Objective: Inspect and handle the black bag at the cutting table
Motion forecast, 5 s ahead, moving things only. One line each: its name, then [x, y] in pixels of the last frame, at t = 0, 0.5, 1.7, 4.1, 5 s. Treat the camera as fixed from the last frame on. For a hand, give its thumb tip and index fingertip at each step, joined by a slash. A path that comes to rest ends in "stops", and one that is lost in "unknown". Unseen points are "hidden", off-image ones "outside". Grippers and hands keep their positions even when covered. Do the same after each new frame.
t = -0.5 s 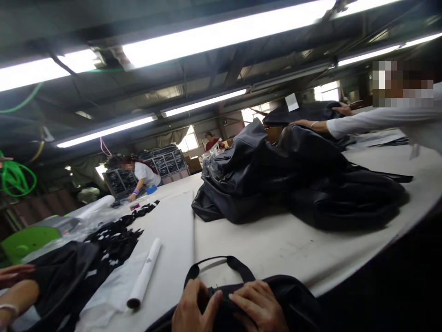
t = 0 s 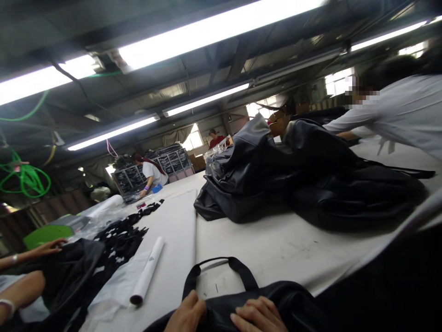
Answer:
black bag with carry handle: [228, 314] [230, 319] [228, 329] outside outside

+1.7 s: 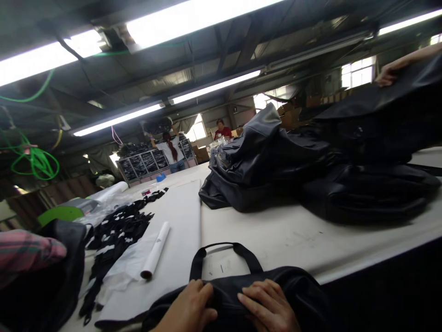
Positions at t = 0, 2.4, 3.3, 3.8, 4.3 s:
black bag with carry handle: [235, 302] outside outside outside [236, 324]
left hand: [207, 317]/[211, 313] outside unknown
right hand: [255, 301]/[242, 298] [220, 298]/[233, 279] [274, 264]/[269, 262] [266, 292]/[260, 256] [229, 254]/[230, 256]

